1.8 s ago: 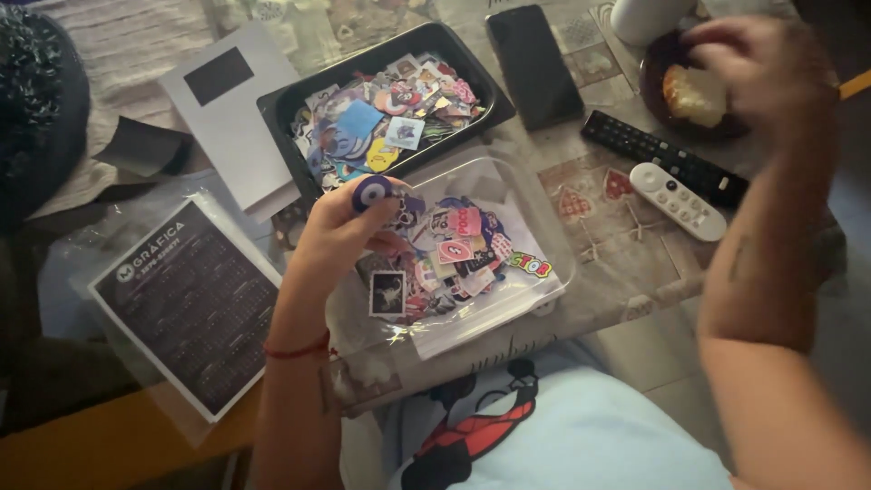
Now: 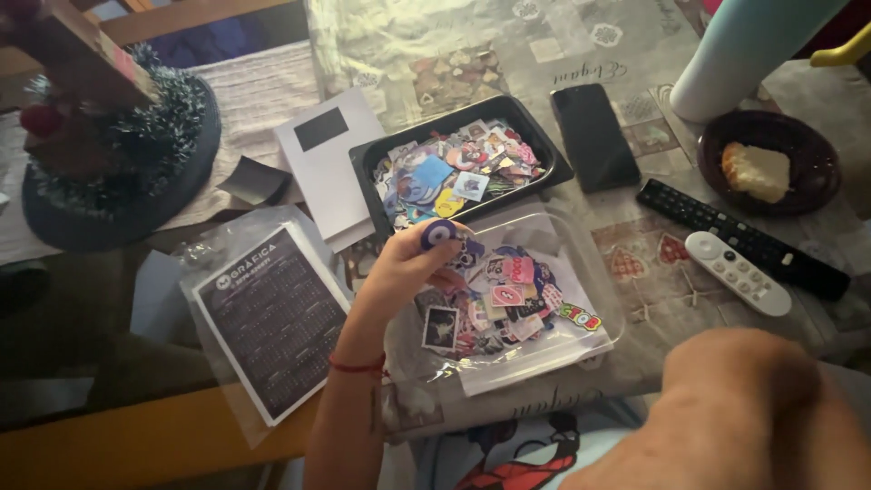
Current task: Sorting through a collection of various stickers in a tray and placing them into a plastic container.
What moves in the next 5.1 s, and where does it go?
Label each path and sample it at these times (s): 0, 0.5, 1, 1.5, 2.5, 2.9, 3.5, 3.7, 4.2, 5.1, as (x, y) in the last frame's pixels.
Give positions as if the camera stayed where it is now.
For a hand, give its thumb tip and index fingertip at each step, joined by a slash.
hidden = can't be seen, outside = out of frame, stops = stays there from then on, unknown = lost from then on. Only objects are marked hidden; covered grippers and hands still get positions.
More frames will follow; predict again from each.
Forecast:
round blue evil-eye sticker: (438, 235) (449, 242) (446, 234) (443, 235) (421, 224) (424, 225) (441, 236) (448, 239) (430, 223) (484, 234)
black sticker with white circle: hidden hidden hidden hidden (454, 235) (458, 237) (474, 251) (482, 257) (491, 268) (506, 289)
left hand: (458, 244)/(467, 232) (468, 254)/(476, 242) (469, 248)/(476, 230) (465, 249)/(470, 232) (444, 230)/(446, 226) (447, 233)/(448, 233) (461, 243)/(466, 236) (468, 250)/(475, 242) (450, 239)/(463, 223) (470, 257)/(482, 246)

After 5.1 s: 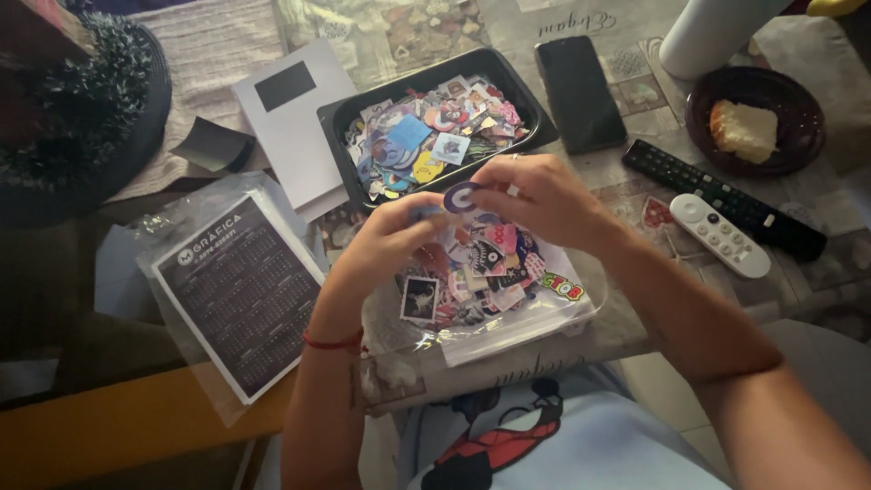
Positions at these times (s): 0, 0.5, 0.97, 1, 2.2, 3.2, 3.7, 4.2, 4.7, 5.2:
round blue evil-eye sticker: (463, 199) (487, 254) stops
bright blue square sticker: (411, 133) (411, 133) (411, 133) (411, 133) (411, 133) (399, 139) (401, 140) (405, 133) (406, 99) (439, 125)
left hand: (448, 223)/(461, 212) (437, 217)/(448, 209) (446, 227)/(458, 215) (445, 227)/(459, 213) (420, 252)/(431, 236) (434, 231)/(435, 237) (440, 233)/(439, 230) (441, 236)/(438, 232) (435, 232)/(438, 224) (395, 176)/(353, 143)
right hand: (474, 202)/(473, 194) (492, 229)/(494, 231) (470, 214)/(471, 209) (470, 213)/(472, 208) (491, 188)/(488, 180) (414, 126)/(376, 111) (420, 138)/(390, 122) (425, 144)/(396, 121) (418, 123)/(396, 95) (437, 162)/(423, 132)

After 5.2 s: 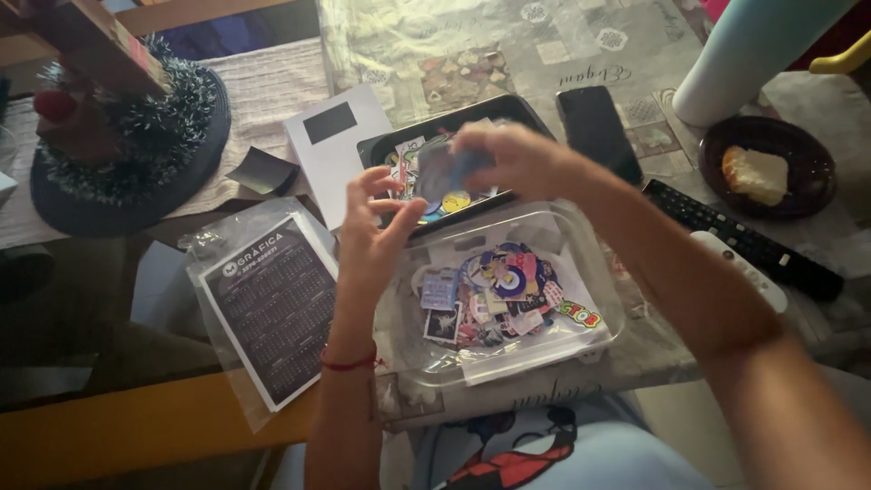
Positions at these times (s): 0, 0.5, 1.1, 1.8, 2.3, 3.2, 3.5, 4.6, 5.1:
bright blue square sticker: (470, 162) (470, 226) (459, 238) (422, 216) (432, 221) (438, 223) (439, 223) (434, 223) (452, 237)
purple sticker: hidden hidden (483, 227) (484, 231) (511, 277) (497, 278) (497, 278) (451, 288) (449, 289)
left hand: (429, 205)/(392, 175) (461, 234)/(470, 237) (457, 239)/(463, 244) (422, 213)/(423, 218) (432, 220)/(433, 227) (437, 222)/(438, 231) (439, 225)/(440, 233) (435, 220)/(434, 229) (449, 239)/(449, 241)
right hand: (465, 195)/(454, 168) (469, 253)/(447, 177) (491, 235)/(491, 230) (510, 234)/(494, 212) (502, 264)/(490, 271) (511, 295)/(508, 260) (511, 296)/(500, 255) (498, 275)/(466, 284) (489, 244)/(486, 242)

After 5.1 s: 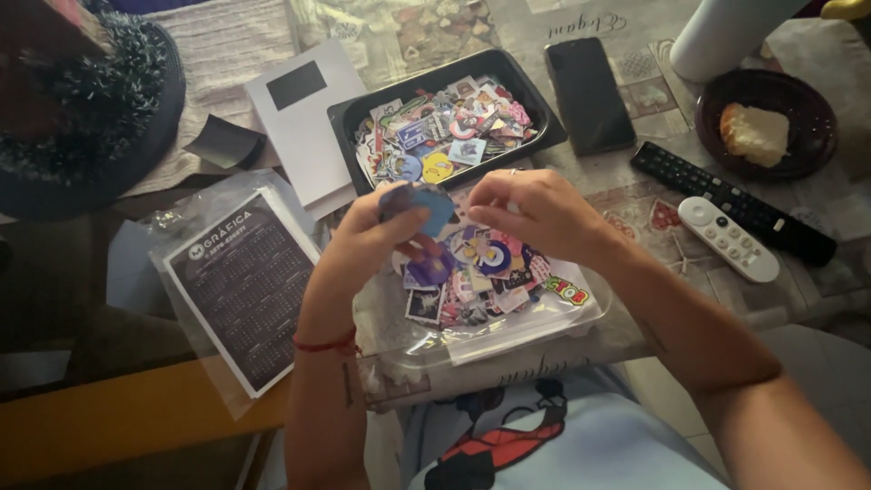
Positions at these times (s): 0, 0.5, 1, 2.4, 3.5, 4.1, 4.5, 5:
bright blue square sticker: (431, 211) (402, 192) (426, 202) (434, 217) (447, 227) (458, 208) (470, 230) (460, 269)
playing card sticker: (461, 206) (466, 207) (483, 269) stops
dark green-black sticker: hidden hidden hidden (465, 222) hidden hidden (433, 251) (433, 251)
grey photo sticker: hidden hidden hidden hidden hidden hidden (416, 195) (451, 205)
dark blue and red picture sticker: hidden hidden hidden hidden hidden (406, 199) (377, 190) (418, 209)
left hand: (428, 213)/(429, 215) (401, 191)/(403, 197) (422, 203)/(427, 186) (428, 217)/(443, 208) (450, 227)/(444, 233) (438, 210)/(430, 227) (406, 187)/(418, 195) (439, 226)/(458, 202)
right hand: (473, 216)/(469, 214) (487, 210)/(488, 206) (482, 214)/(481, 218) (483, 230)/(486, 229) (472, 229)/(474, 223) (480, 208)/(478, 211) (490, 228)/(482, 224) (476, 208)/(470, 199)

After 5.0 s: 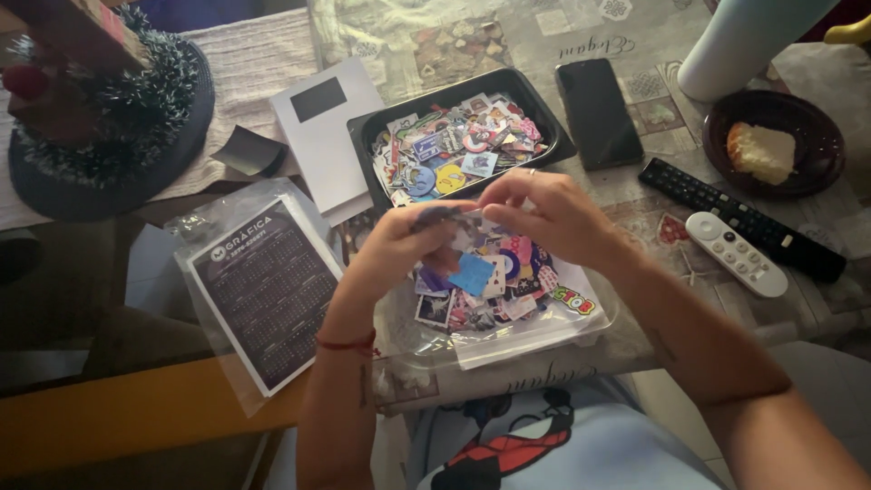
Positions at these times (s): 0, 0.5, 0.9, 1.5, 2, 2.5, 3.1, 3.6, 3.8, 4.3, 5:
grey photo sticker: (463, 214) (486, 205) (485, 211) (480, 214) (470, 235) (470, 235) hidden hidden hidden hidden hidden
round navy and white sticker: hidden hidden hidden hidden hidden hidden (437, 227) (432, 249) (430, 257) (426, 275) (426, 275)
dark blue and red picture sticker: (431, 216) (413, 214) (401, 209) (418, 226) (403, 231) (412, 219) (423, 204) (460, 233) (469, 220) (491, 270) (491, 270)
left hand: (451, 233)/(470, 210) (436, 224)/(453, 209) (431, 210)/(435, 214) (449, 235)/(457, 235) (428, 235)/(433, 234) (416, 205)/(440, 200) (439, 226)/(455, 188) (470, 262)/(482, 199) (444, 257)/(456, 217) (424, 251)/(428, 233) (428, 231)/(435, 237)
right hand: (487, 217)/(481, 208) (494, 209)/(494, 205) (495, 210)/(491, 212) (492, 217)/(482, 207) (488, 222)/(477, 210) (488, 235)/(486, 233) (490, 211)/(485, 201) (479, 230)/(474, 221) (493, 221)/(495, 218) (508, 236)/(507, 218) (774, 157)/(785, 132)

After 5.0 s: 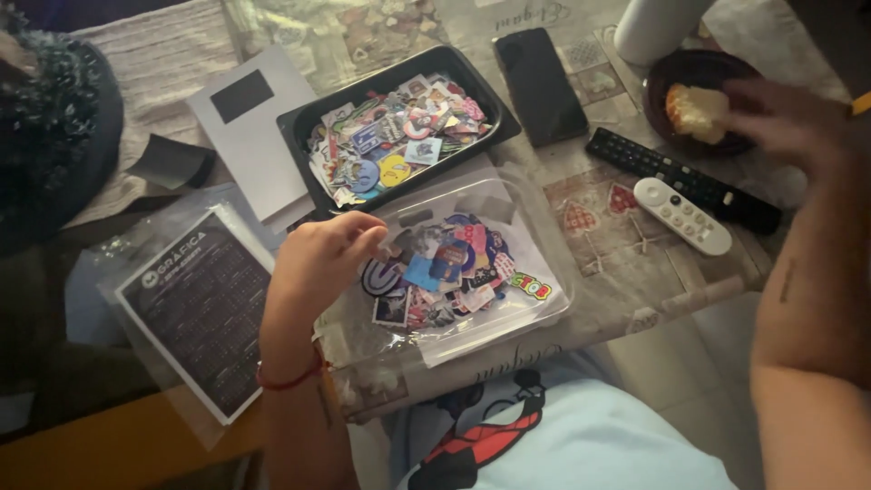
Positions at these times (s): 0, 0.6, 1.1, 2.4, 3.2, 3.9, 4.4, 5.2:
piece of bread with cheese: (698, 112) (703, 107) (701, 99) (749, 83) (548, 208) hidden hidden hidden
right hand: (714, 115)/(723, 89) (708, 110)/(731, 75) (713, 122)/(717, 89) (728, 92)/(755, 60) (555, 193)/(519, 174) unknown

